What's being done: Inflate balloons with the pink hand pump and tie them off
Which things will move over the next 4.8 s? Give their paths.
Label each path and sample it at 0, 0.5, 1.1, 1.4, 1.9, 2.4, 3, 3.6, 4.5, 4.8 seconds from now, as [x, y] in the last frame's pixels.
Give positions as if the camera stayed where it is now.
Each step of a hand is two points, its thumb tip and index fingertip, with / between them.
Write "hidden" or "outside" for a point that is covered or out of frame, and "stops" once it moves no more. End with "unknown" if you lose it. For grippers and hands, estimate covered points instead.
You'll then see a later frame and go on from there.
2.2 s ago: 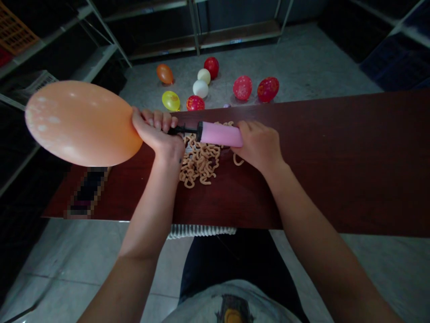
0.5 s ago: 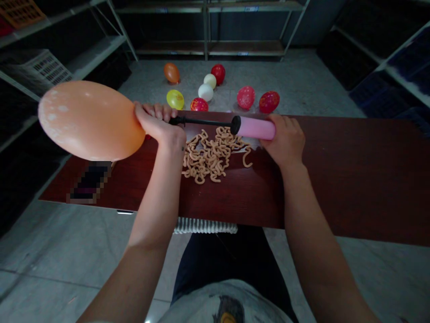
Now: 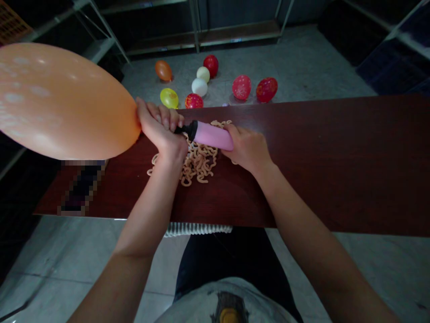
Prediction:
peach balloon with white print: [64, 103] [82, 111] [77, 132] [70, 130] [43, 116] [73, 115] [78, 131] [55, 133] [86, 118] [75, 124]
pink hand pump: [210, 135] [210, 129] [234, 122] [235, 121] [214, 130] [207, 133] [224, 125] [226, 123] [209, 131] [212, 129]
left hand: [128, 92]/[155, 119] [137, 91]/[154, 118] [129, 90]/[139, 116] [118, 98]/[134, 116] [116, 95]/[140, 116] [141, 101]/[152, 122] [130, 103]/[141, 120] [111, 104]/[122, 121] [149, 102]/[155, 121] [142, 101]/[152, 119]
right hand: [226, 146]/[225, 127] [231, 134]/[231, 123] [260, 124]/[260, 112] [259, 123]/[260, 110] [234, 137]/[236, 126] [228, 140]/[227, 129] [249, 125]/[249, 116] [251, 126]/[250, 117] [229, 136]/[228, 126] [234, 133]/[231, 123]

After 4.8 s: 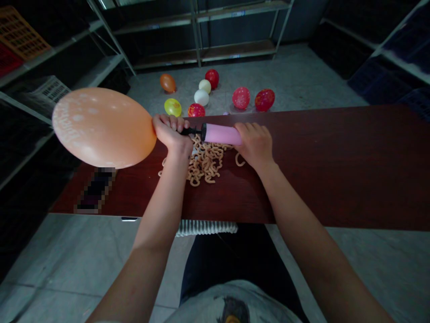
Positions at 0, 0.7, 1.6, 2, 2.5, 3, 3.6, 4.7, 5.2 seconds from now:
peach balloon with white print: [104, 128] [88, 137] [96, 115] [94, 127] [85, 137] [70, 132] [92, 120] [79, 142] [91, 120]
pink hand pump: [218, 134] [238, 127] [217, 137] [221, 133] [237, 129] [229, 130] [217, 135] [233, 130] [218, 136]
left hand: [159, 109]/[167, 125] [134, 109]/[147, 125] [151, 105]/[171, 123] [151, 108]/[164, 124] [133, 114]/[148, 124] [121, 107]/[148, 122] [157, 105]/[169, 126] [134, 115]/[145, 129] [149, 109]/[164, 127]
right hand: [238, 138]/[235, 129] [260, 127]/[260, 119] [231, 142]/[231, 134] [241, 136]/[240, 130] [256, 132]/[258, 124] [247, 135]/[248, 125] [234, 139]/[234, 133] [252, 132]/[254, 123] [234, 143]/[236, 133]

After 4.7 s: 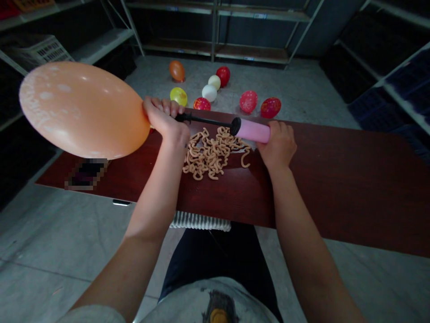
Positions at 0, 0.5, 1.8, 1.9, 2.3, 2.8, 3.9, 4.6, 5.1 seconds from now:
peach balloon with white print: [85, 110] [106, 88] [93, 109] [85, 103] [91, 97] [106, 89] [99, 111] [115, 99] [83, 99]
pink hand pump: [246, 129] [230, 133] [246, 129] [243, 130] [232, 131] [224, 135] [249, 132] [227, 135] [232, 132]
left hand: [148, 94]/[157, 111] [167, 90]/[178, 113] [148, 92]/[161, 109] [146, 92]/[158, 109] [148, 89]/[159, 108] [166, 88]/[182, 114] [162, 99]/[164, 114] [177, 95]/[186, 117] [167, 94]/[182, 114]
right hand: [262, 135]/[265, 127] [242, 143]/[246, 133] [265, 134]/[267, 126] [261, 135]/[264, 127] [249, 139]/[251, 132] [236, 146]/[239, 134] [267, 138]/[268, 129] [240, 146]/[241, 130] [242, 140]/[247, 130]

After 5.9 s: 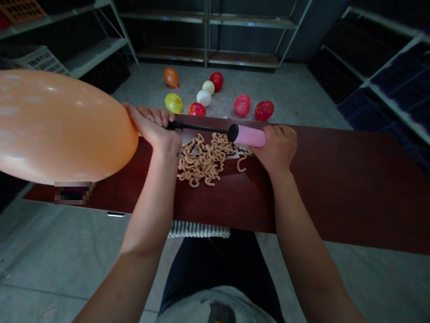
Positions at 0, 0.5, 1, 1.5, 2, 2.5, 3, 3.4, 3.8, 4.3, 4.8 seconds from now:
peach balloon with white print: [59, 127] [97, 109] [97, 109] [68, 122] [68, 122] [108, 102] [91, 101] [71, 118] [76, 119] [117, 108] [100, 109]
pink hand pump: [243, 135] [224, 141] [221, 140] [237, 136] [240, 136] [223, 141] [223, 139] [236, 134] [246, 133] [228, 141] [223, 138]
left hand: [114, 97]/[149, 118] [153, 101]/[176, 125] [156, 99]/[175, 125] [134, 104]/[156, 120] [131, 102]/[150, 120] [162, 99]/[179, 124] [153, 103]/[174, 123] [135, 102]/[156, 118] [131, 105]/[147, 119] [163, 99]/[179, 125] [161, 103]/[172, 123]
right hand: [253, 141]/[260, 133] [235, 148]/[238, 140] [230, 146]/[233, 139] [252, 141]/[255, 132] [250, 140]/[256, 132] [231, 150]/[233, 133] [234, 145]/[235, 132] [252, 138]/[253, 128] [262, 133]/[264, 127] [239, 144]/[240, 134] [238, 142]/[236, 134]

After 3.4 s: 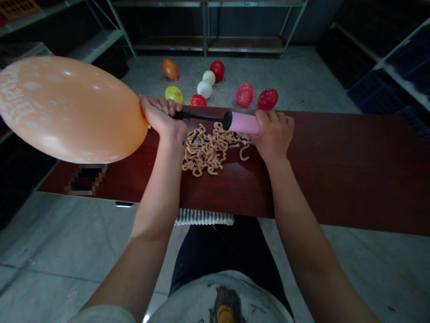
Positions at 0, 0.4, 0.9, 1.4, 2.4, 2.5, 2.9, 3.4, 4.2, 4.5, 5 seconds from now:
peach balloon with white print: [73, 109] [77, 110] [116, 95] [100, 97] [107, 97] [113, 98] [115, 66] [118, 19] outside outside [21, 38]
pink hand pump: [237, 122] [248, 119] [229, 129] [224, 126] [237, 128] [230, 129] [232, 152] [226, 146] [242, 145] [243, 144] [223, 153]
left hand: [133, 92]/[156, 108] [130, 94]/[146, 108] [161, 86]/[179, 113] [160, 91]/[172, 112] [168, 86]/[181, 105] [175, 86]/[187, 105] [195, 87]/[198, 111] unknown
right hand: [254, 126]/[256, 116] [265, 120]/[267, 113] [241, 132]/[242, 122] [240, 130]/[238, 122] [248, 133]/[247, 122] [241, 137]/[241, 125] [231, 161]/[239, 147] [228, 161]/[237, 146] [233, 159]/[247, 132] [233, 159]/[245, 135] [227, 166]/[231, 144]

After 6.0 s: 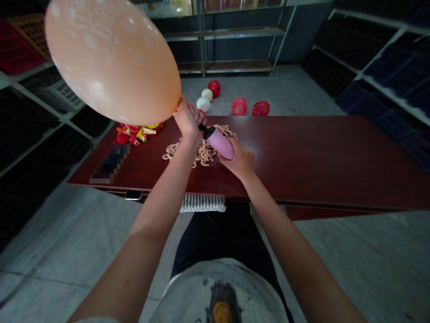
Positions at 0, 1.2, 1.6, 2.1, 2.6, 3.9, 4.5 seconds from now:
peach balloon with white print: [113, 59] hidden [35, 48] [125, 71] [88, 94] [124, 47] [62, 95]
pink hand pump: [218, 142] [206, 149] [213, 142] [220, 140] [210, 146] [222, 139] [208, 149]
right hand: [220, 154]/[226, 139] [215, 160]/[215, 145] [216, 156]/[222, 142] [223, 152]/[229, 140] [218, 156]/[220, 143] [221, 151]/[229, 141] [217, 159]/[218, 148]

